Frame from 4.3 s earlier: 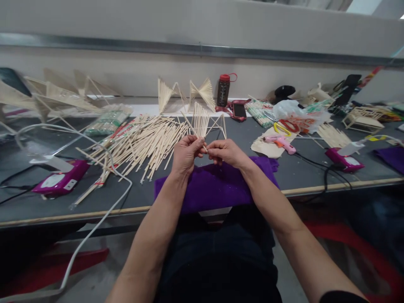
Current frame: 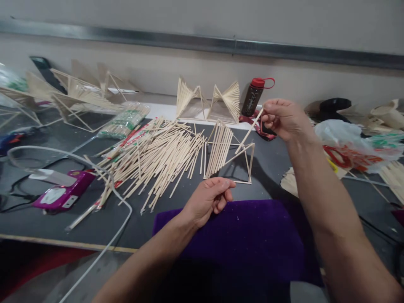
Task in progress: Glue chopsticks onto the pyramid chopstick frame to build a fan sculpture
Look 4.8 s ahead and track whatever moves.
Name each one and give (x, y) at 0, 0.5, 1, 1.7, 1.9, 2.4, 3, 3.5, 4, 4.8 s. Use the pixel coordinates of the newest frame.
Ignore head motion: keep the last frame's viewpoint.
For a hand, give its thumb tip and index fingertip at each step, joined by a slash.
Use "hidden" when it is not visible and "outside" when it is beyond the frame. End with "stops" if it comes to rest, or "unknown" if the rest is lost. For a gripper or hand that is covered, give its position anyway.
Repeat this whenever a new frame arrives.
single wooden chopstick: (249, 132) (237, 142) (234, 147) (231, 148) (231, 147) (231, 151) (250, 137) (241, 165) (233, 190) (225, 191)
left hand: (231, 181)/(235, 187) (223, 166)/(237, 172) (223, 164)/(235, 168) (225, 165)/(235, 168) (225, 165)/(236, 169) (226, 166)/(237, 170) (243, 183)/(248, 187) (232, 177)/(240, 183) (240, 194)/(245, 191) (234, 190)/(232, 192)
right hand: (262, 106)/(266, 108) (243, 122)/(247, 124) (240, 128)/(243, 128) (237, 133)/(237, 134) (237, 133)/(235, 133) (235, 134)/(237, 136) (257, 117)/(266, 123) (252, 129)/(256, 130) (230, 152)/(234, 153) (231, 142)/(234, 145)

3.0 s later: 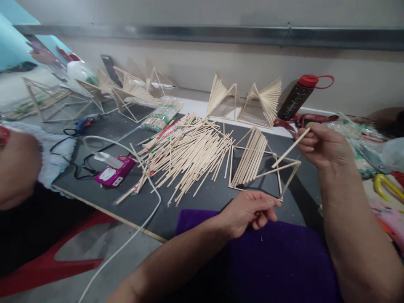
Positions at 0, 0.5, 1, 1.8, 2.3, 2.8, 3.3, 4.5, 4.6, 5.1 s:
single wooden chopstick: (291, 148) (284, 189) (269, 214) (259, 212) (236, 184) (243, 183) (250, 255) (265, 241) stops
scissors with red and yellow handles: (388, 185) (388, 185) (388, 185) (388, 185) (388, 185) (388, 185) (388, 185) (388, 185) outside outside
left hand: (275, 201)/(280, 207) (268, 197)/(275, 204) (277, 220)/(281, 216) (271, 214)/(265, 212) (240, 180)/(239, 184) (246, 179)/(240, 181) (292, 243)/(276, 235) (297, 238)/(282, 230) stops
right hand: (307, 127)/(318, 135) (310, 149)/(313, 150) (274, 172)/(277, 172) (276, 159)/(277, 162) (261, 205)/(256, 198) (270, 208)/(262, 205) (293, 239)/(281, 234) outside outside unknown

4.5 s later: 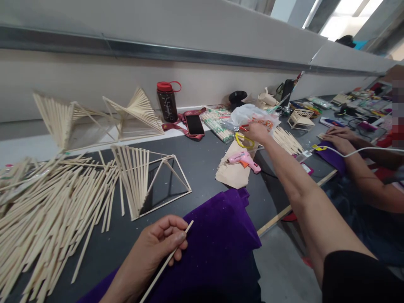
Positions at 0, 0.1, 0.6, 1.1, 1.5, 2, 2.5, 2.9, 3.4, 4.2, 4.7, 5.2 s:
single wooden chopstick: (167, 262) (167, 261) (167, 262) (162, 255) (154, 278) (161, 302) outside outside outside outside outside (184, 302)
scissors with red and yellow handles: (244, 137) (244, 138) (246, 148) (250, 168) (259, 214) (230, 245) (223, 245) (221, 254) (224, 254) (223, 254) (225, 264) (224, 254)
left hand: (191, 230)/(186, 231) (191, 230)/(187, 230) (191, 231)/(187, 231) (180, 222)/(182, 213) (161, 250)/(162, 236) (177, 285)/(177, 263) outside outside outside outside/(185, 302) outside/(190, 301) (191, 302)/(191, 295)

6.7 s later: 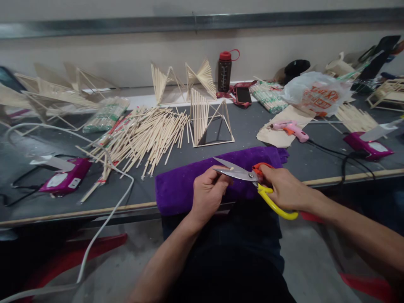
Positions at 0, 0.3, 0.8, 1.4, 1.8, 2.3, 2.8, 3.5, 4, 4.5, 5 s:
single wooden chopstick: (228, 173) (228, 171) (229, 175) (230, 174) (231, 175) (230, 176) (230, 170) (231, 177) (228, 174) (225, 174) (219, 168)
scissors with red and yellow handles: (254, 178) (253, 176) (254, 181) (255, 178) (255, 179) (255, 182) (256, 178) (256, 182) (259, 177) (258, 170) (303, 100)
left hand: (230, 174)/(231, 175) (232, 175)/(230, 174) (232, 177)/(232, 177) (234, 174)/(233, 177) (233, 177)/(234, 177) (233, 178)/(234, 179) (235, 178)/(232, 178) (234, 179)/(234, 179) (233, 174)/(233, 178) (231, 172)/(229, 182) (222, 167)/(222, 170)
right hand: (261, 188)/(260, 183) (256, 189)/(260, 180) (253, 199)/(258, 184) (261, 189)/(263, 184) (254, 198)/(259, 182) (260, 194)/(262, 187) (260, 190)/(262, 183) (259, 195)/(261, 187) (262, 185)/(265, 181) (263, 180)/(270, 173) (288, 103)/(301, 99)

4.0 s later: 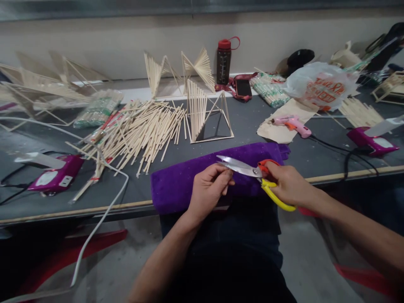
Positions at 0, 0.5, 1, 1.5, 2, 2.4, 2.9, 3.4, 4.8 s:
single wooden chopstick: (226, 171) (223, 171) (217, 164) (209, 167) (209, 162) (178, 156) (165, 137) (178, 123) (177, 130)
pyramid chopstick frame with partial fan: (207, 114) (207, 114) (207, 114) (207, 114) (207, 114) (205, 114) (217, 113) (207, 107) (200, 116)
scissors with red and yellow handles: (259, 173) (258, 167) (306, 92) (282, 103) (289, 101) stops
left hand: (231, 171)/(232, 176) (230, 169)/(228, 179) (220, 163)/(221, 166) (216, 164)/(212, 171) (209, 161)/(212, 166) (189, 142)/(190, 142) (181, 126)/(183, 128) (187, 127)/(186, 122) (189, 133)/(184, 128)
right hand: (262, 182)/(265, 178) (263, 177)/(270, 169) (290, 95)/(305, 91) (283, 98)/(291, 104) (246, 113)/(243, 113) (228, 134)/(228, 136) (242, 133)/(243, 137) (227, 129)/(227, 131) (202, 123)/(201, 125)

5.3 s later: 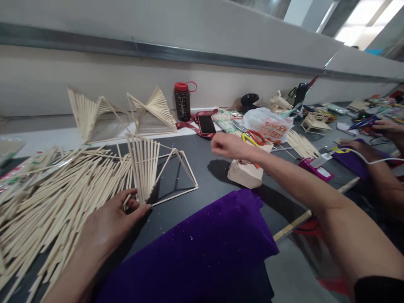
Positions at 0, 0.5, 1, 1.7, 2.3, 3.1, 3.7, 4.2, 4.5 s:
single wooden chopstick: (127, 200) (128, 201) (135, 202) (140, 202) (136, 199) (124, 203) (119, 199) (130, 196) (128, 181)
pyramid chopstick frame with partial fan: (160, 173) (159, 172) (163, 171) (168, 173) (169, 182) (170, 177) (162, 192) (177, 178) (177, 174)
left hand: (150, 202)/(140, 195) (151, 199)/(142, 196) (147, 204)/(142, 198) (148, 209)/(148, 199) (139, 209)/(142, 195) (138, 203)/(136, 194) (133, 197)/(132, 188) (139, 199)/(139, 186) (139, 188)/(142, 172)
right hand: (215, 149)/(215, 150) (266, 125)/(263, 125) (267, 122)/(268, 122) (186, 162)/(180, 156) (204, 163)/(197, 149) (182, 154)/(174, 152) (178, 164)/(172, 156) (190, 155)/(185, 150) (193, 150)/(190, 144)

